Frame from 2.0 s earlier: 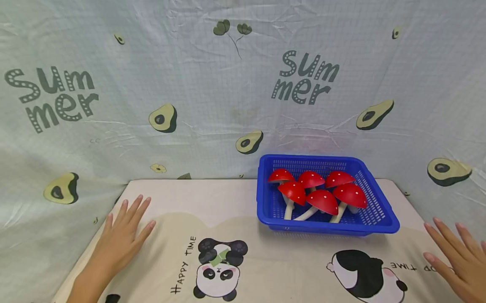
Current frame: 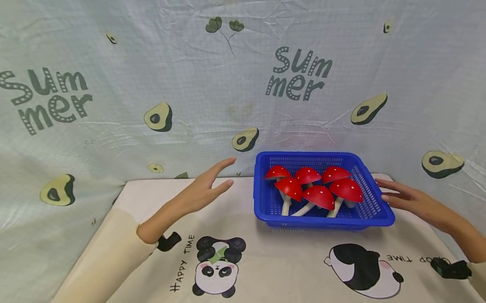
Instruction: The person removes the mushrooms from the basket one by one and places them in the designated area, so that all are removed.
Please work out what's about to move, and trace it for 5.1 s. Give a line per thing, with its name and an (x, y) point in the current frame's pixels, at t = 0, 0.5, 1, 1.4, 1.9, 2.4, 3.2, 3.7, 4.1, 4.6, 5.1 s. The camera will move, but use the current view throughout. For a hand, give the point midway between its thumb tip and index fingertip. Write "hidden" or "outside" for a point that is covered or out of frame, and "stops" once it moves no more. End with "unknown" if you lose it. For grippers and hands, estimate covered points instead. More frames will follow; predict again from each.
red-capped toy mushroom: (288, 194) (288, 194) (288, 194) (288, 194) (288, 194) (288, 194) (290, 194) (293, 181) (289, 179) (285, 172) (278, 167)
left hand: (232, 169) (253, 163) (274, 158) (286, 160) (290, 167) (291, 176) (291, 189) (298, 175) (297, 174) (291, 167) (283, 161)

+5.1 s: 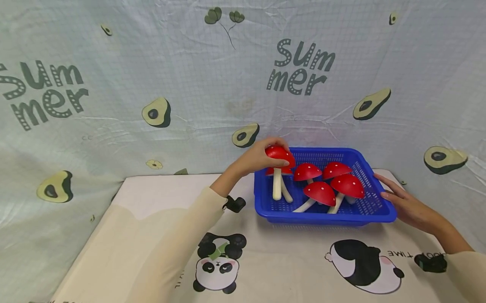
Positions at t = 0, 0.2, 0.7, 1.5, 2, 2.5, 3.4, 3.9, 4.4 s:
red-capped toy mushroom: (279, 164) (274, 164) (260, 167) (233, 181) (224, 185) (215, 186) (194, 178) (190, 176) (191, 176)
left hand: (285, 157) (280, 155) (266, 157) (238, 170) (227, 174) (218, 175) (196, 168) (190, 166) (191, 165)

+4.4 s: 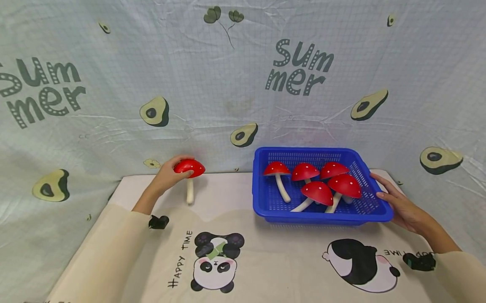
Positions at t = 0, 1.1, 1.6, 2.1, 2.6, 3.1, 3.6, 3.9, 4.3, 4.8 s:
left hand: (190, 165) (190, 166) (194, 169) (195, 170) (195, 166) (215, 163) (247, 166) (267, 166) (291, 165) (306, 170)

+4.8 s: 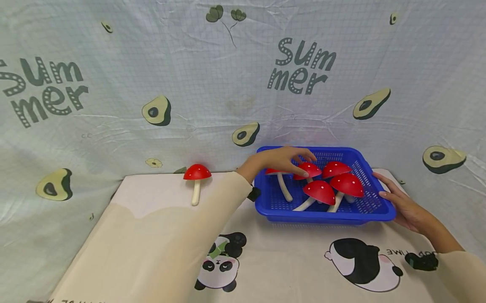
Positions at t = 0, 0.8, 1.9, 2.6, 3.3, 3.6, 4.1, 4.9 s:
red-capped toy mushroom: (317, 195) (317, 195) (319, 191) (305, 161) (281, 158) (268, 159) (252, 162) (232, 168)
left hand: (308, 169) (323, 189) (324, 191) (313, 156) (290, 152) (277, 152) (260, 155) (241, 160)

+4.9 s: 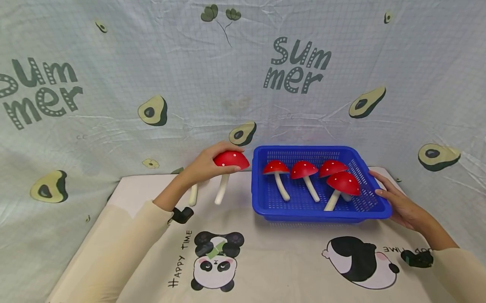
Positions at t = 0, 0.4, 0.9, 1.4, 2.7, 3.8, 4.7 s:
red-capped toy mushroom: (229, 167) (222, 171) (218, 172) (217, 174) (219, 175) (224, 180) (222, 180)
left hand: (237, 160) (229, 165) (225, 164) (219, 164) (219, 168) (226, 172) (224, 173)

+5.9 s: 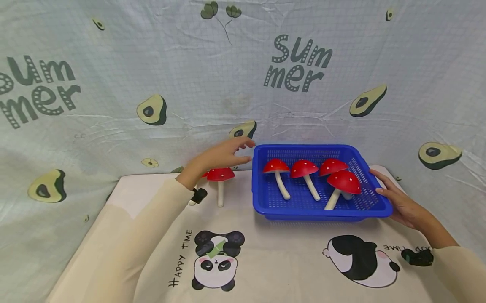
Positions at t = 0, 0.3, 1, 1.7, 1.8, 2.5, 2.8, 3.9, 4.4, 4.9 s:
red-capped toy mushroom: (277, 173) (277, 173) (277, 173) (277, 172) (278, 173) (282, 171) (281, 161) (257, 167) (251, 172) (245, 173)
left hand: (250, 153) (275, 152) (282, 154) (281, 162) (281, 164) (284, 165) (282, 151) (260, 158) (255, 163) (249, 163)

